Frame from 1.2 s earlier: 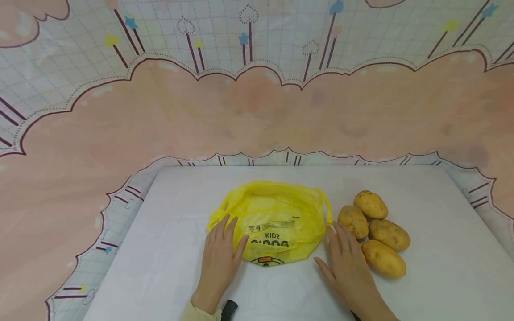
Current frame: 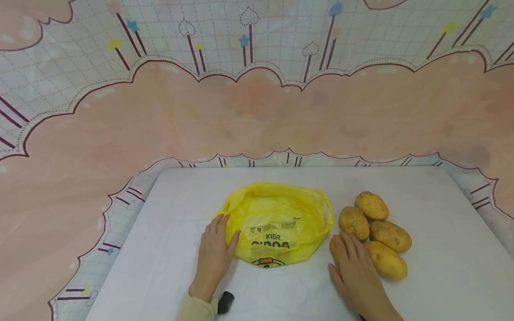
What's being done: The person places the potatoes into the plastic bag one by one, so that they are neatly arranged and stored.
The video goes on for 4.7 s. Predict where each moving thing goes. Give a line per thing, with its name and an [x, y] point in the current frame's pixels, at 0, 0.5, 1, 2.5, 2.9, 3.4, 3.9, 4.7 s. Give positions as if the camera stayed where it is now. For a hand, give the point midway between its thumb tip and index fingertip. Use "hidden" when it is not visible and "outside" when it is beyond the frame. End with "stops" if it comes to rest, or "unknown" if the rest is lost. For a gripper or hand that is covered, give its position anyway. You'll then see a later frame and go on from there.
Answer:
yellow potato: [343, 249] [343, 249] [343, 249] [342, 249] [339, 249] [330, 248] [324, 247] [302, 240]
right hand: [326, 251] [329, 250] [328, 250] [329, 250] [326, 248] [318, 246] [311, 246] [291, 240]

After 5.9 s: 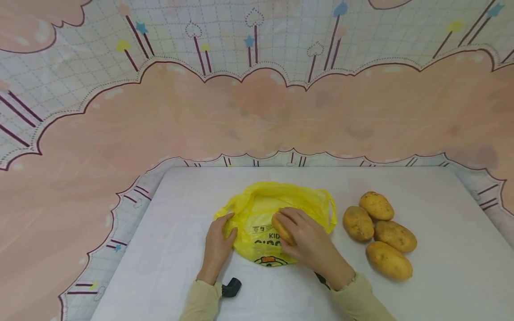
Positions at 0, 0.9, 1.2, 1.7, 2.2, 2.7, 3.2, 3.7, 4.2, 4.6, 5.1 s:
yellow potato: [285, 227] [274, 220] [269, 218] [266, 214] [263, 209] [261, 205] [261, 204] stops
right hand: [272, 227] [262, 221] [258, 218] [254, 214] [249, 212] [249, 210] [248, 211] [247, 207] [247, 206] [248, 206] [251, 206]

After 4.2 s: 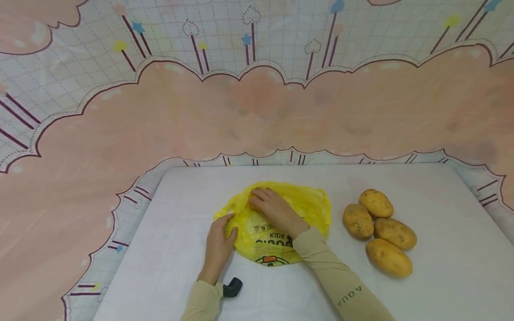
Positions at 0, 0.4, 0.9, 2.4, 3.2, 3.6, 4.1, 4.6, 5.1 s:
right hand: [247, 205] [247, 205] [251, 205] [282, 208] [297, 207] [305, 205] [313, 204] [325, 205] [336, 207]

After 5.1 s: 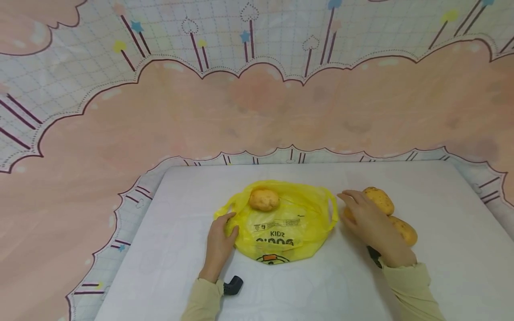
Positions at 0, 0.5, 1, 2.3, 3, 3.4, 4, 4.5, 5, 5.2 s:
brownish potato with dark patches: [357, 218] [357, 218] [357, 216] [355, 216] [350, 208] [348, 203] [340, 195] [330, 185] [318, 188] [314, 188]
right hand: [335, 205] [341, 207] [343, 212] [342, 215] [340, 208] [339, 204] [334, 197] [324, 192] [314, 193] [310, 193]

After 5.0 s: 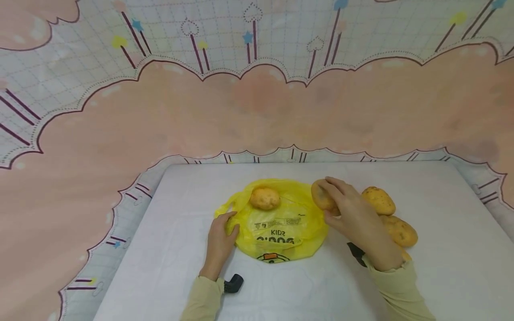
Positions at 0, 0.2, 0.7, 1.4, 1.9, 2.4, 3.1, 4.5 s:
brownish potato with dark patches: [325, 195] [322, 195] [310, 195] [301, 198] [298, 201] [297, 202] stops
right hand: [318, 197] [314, 196] [303, 197] [294, 201] [291, 203] [289, 204] [286, 203] [283, 200]

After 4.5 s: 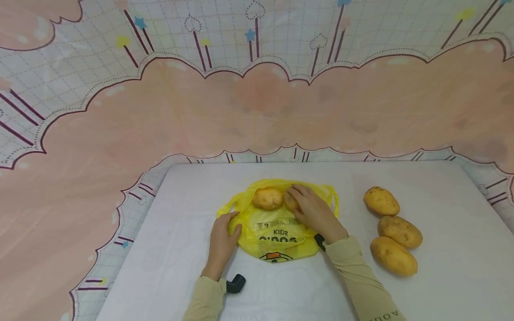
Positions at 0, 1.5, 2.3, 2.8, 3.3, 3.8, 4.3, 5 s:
right hand: [285, 200] [289, 203] [303, 210] [312, 215] [320, 220] [328, 225] [339, 229] [352, 238]

